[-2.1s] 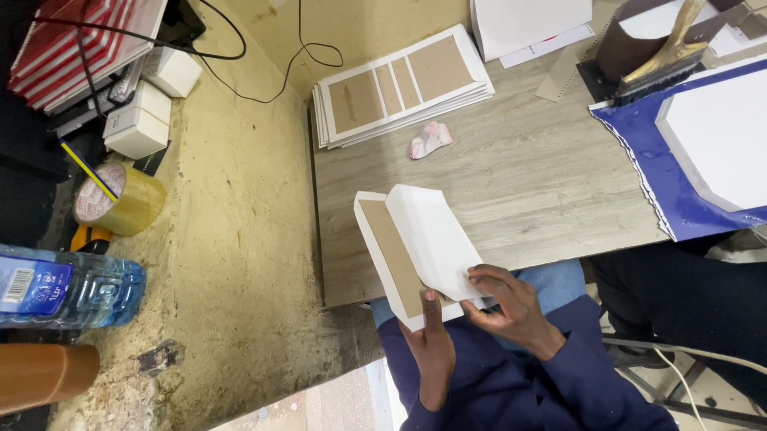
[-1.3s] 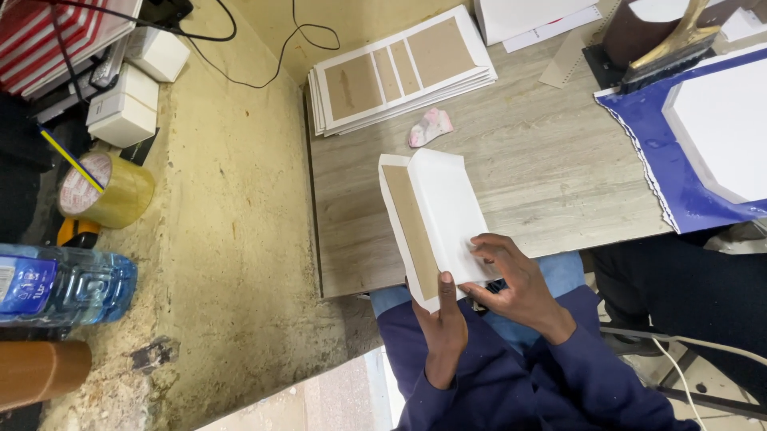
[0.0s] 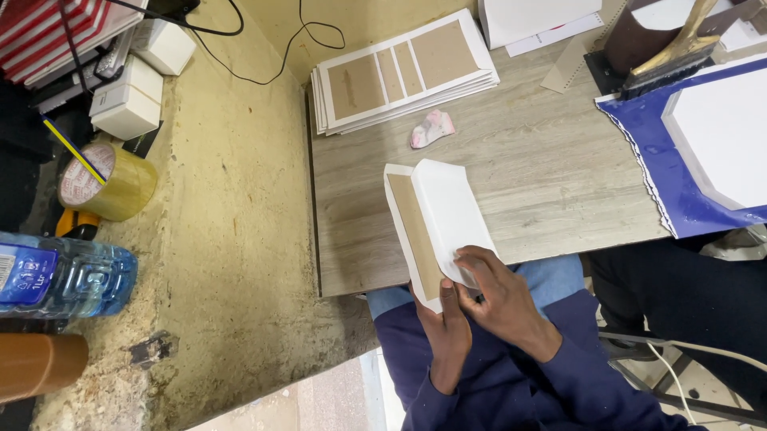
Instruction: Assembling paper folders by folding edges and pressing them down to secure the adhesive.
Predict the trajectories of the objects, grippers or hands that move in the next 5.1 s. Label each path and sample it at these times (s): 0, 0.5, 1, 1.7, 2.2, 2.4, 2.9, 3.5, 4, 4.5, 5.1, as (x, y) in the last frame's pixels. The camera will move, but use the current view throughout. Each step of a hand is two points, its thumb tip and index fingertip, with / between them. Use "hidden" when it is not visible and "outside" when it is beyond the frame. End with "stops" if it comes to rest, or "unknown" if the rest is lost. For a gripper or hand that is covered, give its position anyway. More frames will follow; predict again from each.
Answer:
white paper folder with brown cardboard panels: (436, 231) (435, 234) (435, 230) (449, 230) (452, 233) (450, 236) stops
small pink and white cloth: (433, 128) (433, 128) (433, 128) (433, 128) (433, 128) (433, 128) (433, 128) (423, 139) (428, 129) (426, 129) (420, 149)
left hand: (446, 281)/(424, 263) (443, 280)/(417, 257) (442, 282)/(415, 257) (441, 279)/(415, 253) (417, 282)/(388, 260) (390, 280)/(356, 272) (366, 291)/(335, 283) (346, 319)/(332, 305) (379, 301)/(371, 286) (385, 303)/(389, 294) (497, 299)/(504, 275)
right hand: (459, 282)/(459, 261) (465, 274)/(454, 263) (480, 268)/(464, 257) (508, 259)/(488, 243) (552, 239)/(542, 213) (568, 234)/(574, 201) (489, 190)/(489, 169) (433, 141)/(441, 134) (423, 125)/(457, 131) (434, 130)/(433, 136) (403, 113)/(410, 84)

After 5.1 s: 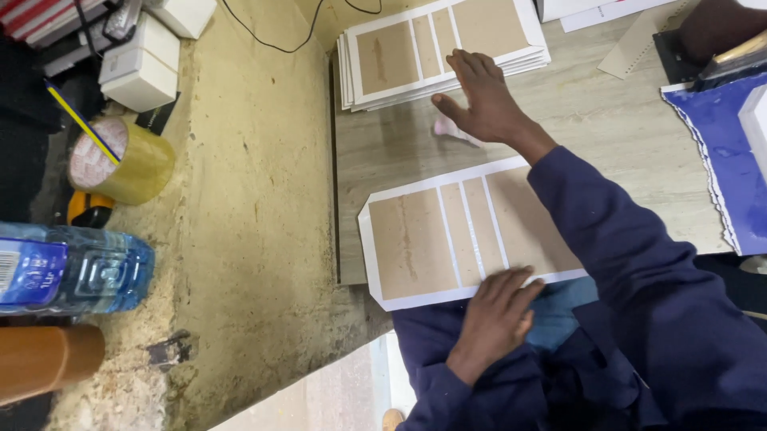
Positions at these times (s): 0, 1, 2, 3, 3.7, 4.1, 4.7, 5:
left hand: (526, 309)/(537, 285) (576, 302)/(578, 275) (396, 199)/(391, 190) (444, 181)/(439, 172) (450, 178)/(449, 176) (453, 200)/(453, 192) (467, 195)/(473, 183) (462, 195)/(471, 189)
right hand: (442, 99)/(451, 65) (556, 162)/(549, 159) (553, 167)/(550, 158) (463, 191)/(471, 162) (469, 196)/(474, 168) (471, 196)/(480, 185) (475, 187)/(478, 177) (475, 190)/(481, 172)

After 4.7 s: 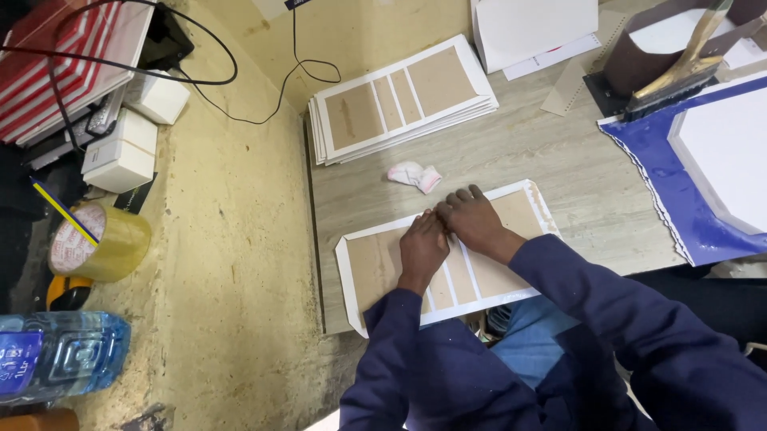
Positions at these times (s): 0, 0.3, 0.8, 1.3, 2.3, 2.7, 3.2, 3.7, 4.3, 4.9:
small pink and white cloth: (415, 176) (415, 176) (415, 176) (415, 176) (415, 176) (408, 184) (494, 162) (477, 180) (396, 205) (353, 213)
left hand: (440, 230)/(443, 218) (435, 231)/(442, 225) (407, 235)/(399, 224) (397, 242)/(395, 227) (395, 238)/(381, 220) (386, 239)/(385, 231) (382, 237)/(384, 231) (380, 241)/(381, 234) (384, 244)/(376, 228) (397, 253)/(394, 257)
right hand: (446, 221)/(449, 212) (446, 225)/(450, 207) (444, 225)/(452, 204) (443, 223)/(460, 204) (445, 214)/(470, 208) (417, 200)/(419, 194) (476, 186)/(482, 177) (460, 201)/(466, 191) (397, 237)/(393, 226) (348, 240)/(351, 236)

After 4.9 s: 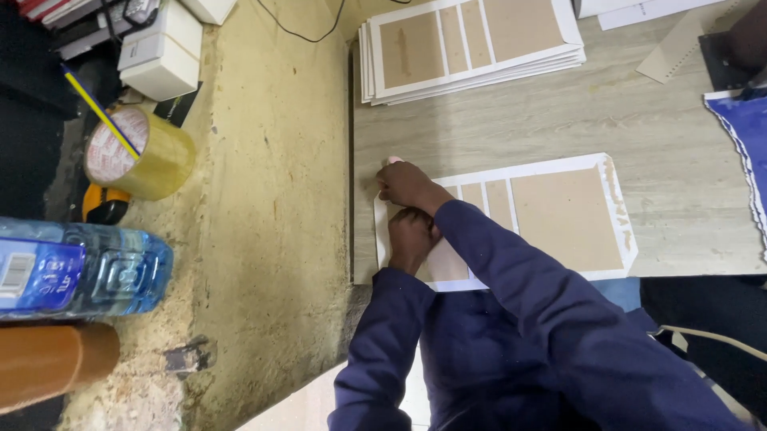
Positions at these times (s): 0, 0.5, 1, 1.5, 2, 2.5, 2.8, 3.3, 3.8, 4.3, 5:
white paper folder with brown cardboard panels: (501, 223) (498, 234) (529, 273) (539, 273) (528, 218) (495, 206) (493, 209) stops
small pink and white cloth: (393, 163) (467, 102) stops
left hand: (436, 214)/(431, 216) (481, 327)/(477, 318) (456, 267)/(454, 283) (495, 322)/(465, 283) (405, 255)/(401, 247) (399, 185)/(397, 175) (406, 183)/(412, 173) (461, 169)/(463, 168) (464, 185)/(466, 171) (461, 187)/(467, 178) (443, 191)/(434, 179)
right hand: (383, 192)/(387, 188) (481, 177)/(483, 173) (466, 247)/(444, 199) (516, 235)/(508, 219) (602, 126)/(618, 126) (562, 152)/(559, 142) (488, 175)/(499, 150) (478, 184)/(486, 158) (483, 189)/(486, 180) (475, 183)/(501, 155) (483, 184)/(504, 165)

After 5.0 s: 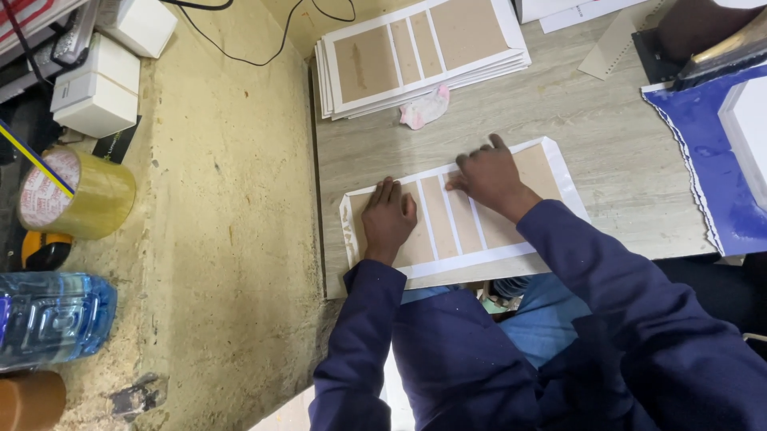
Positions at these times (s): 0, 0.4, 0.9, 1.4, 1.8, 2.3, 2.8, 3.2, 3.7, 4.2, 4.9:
white paper folder with brown cardboard panels: (460, 214) (460, 213) (457, 215) (458, 213) (459, 213) (464, 216) (468, 228) stops
small pink and white cloth: (424, 108) (424, 108) (424, 108) (424, 108) (424, 108) (420, 124) (435, 163) (437, 162) (408, 177) (533, 157) (347, 183)
left hand: (409, 196)/(399, 185) (418, 188)/(407, 175) (435, 186)/(435, 181) (403, 192)/(390, 172) (396, 193)/(392, 183) (388, 198)/(390, 188) (387, 199)/(388, 181) (387, 199)/(389, 184) (390, 197)/(390, 184) (388, 199)/(389, 188) (408, 216)/(401, 209)
right hand: (448, 185)/(466, 165) (449, 185)/(469, 165) (462, 178)/(477, 147) (481, 175)/(492, 163) (491, 167)/(507, 163) (417, 153)/(412, 145) (432, 175)/(433, 173) (442, 171)/(442, 171) (415, 193)/(417, 193) (543, 173)/(541, 170) (354, 194)/(354, 197)

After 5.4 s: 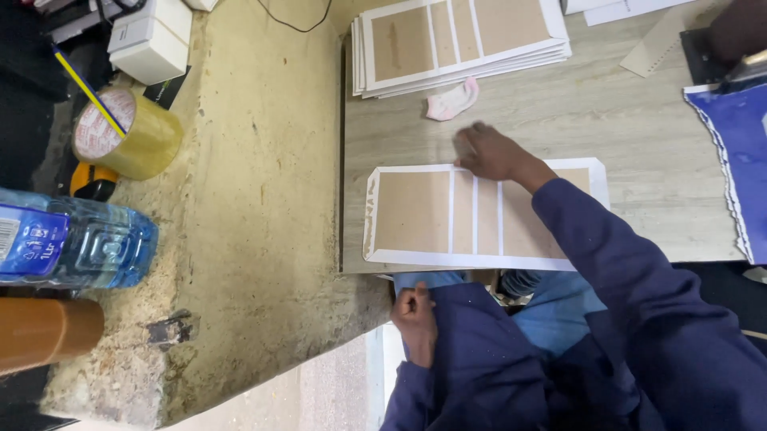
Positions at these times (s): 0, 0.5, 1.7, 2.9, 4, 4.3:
white paper folder with brown cardboard panels: (487, 215) (477, 252) (477, 247) (477, 254) stops
left hand: (419, 285)/(422, 302) (413, 222)/(386, 203) (396, 165)/(396, 156) (398, 180)/(402, 173) (411, 167)/(409, 164) (416, 182)/(418, 175)
right hand: (459, 164)/(458, 135) (493, 205)/(492, 182) (525, 133)/(516, 135) (515, 139)/(517, 153) (436, 188)/(447, 149) (427, 189)/(436, 164)

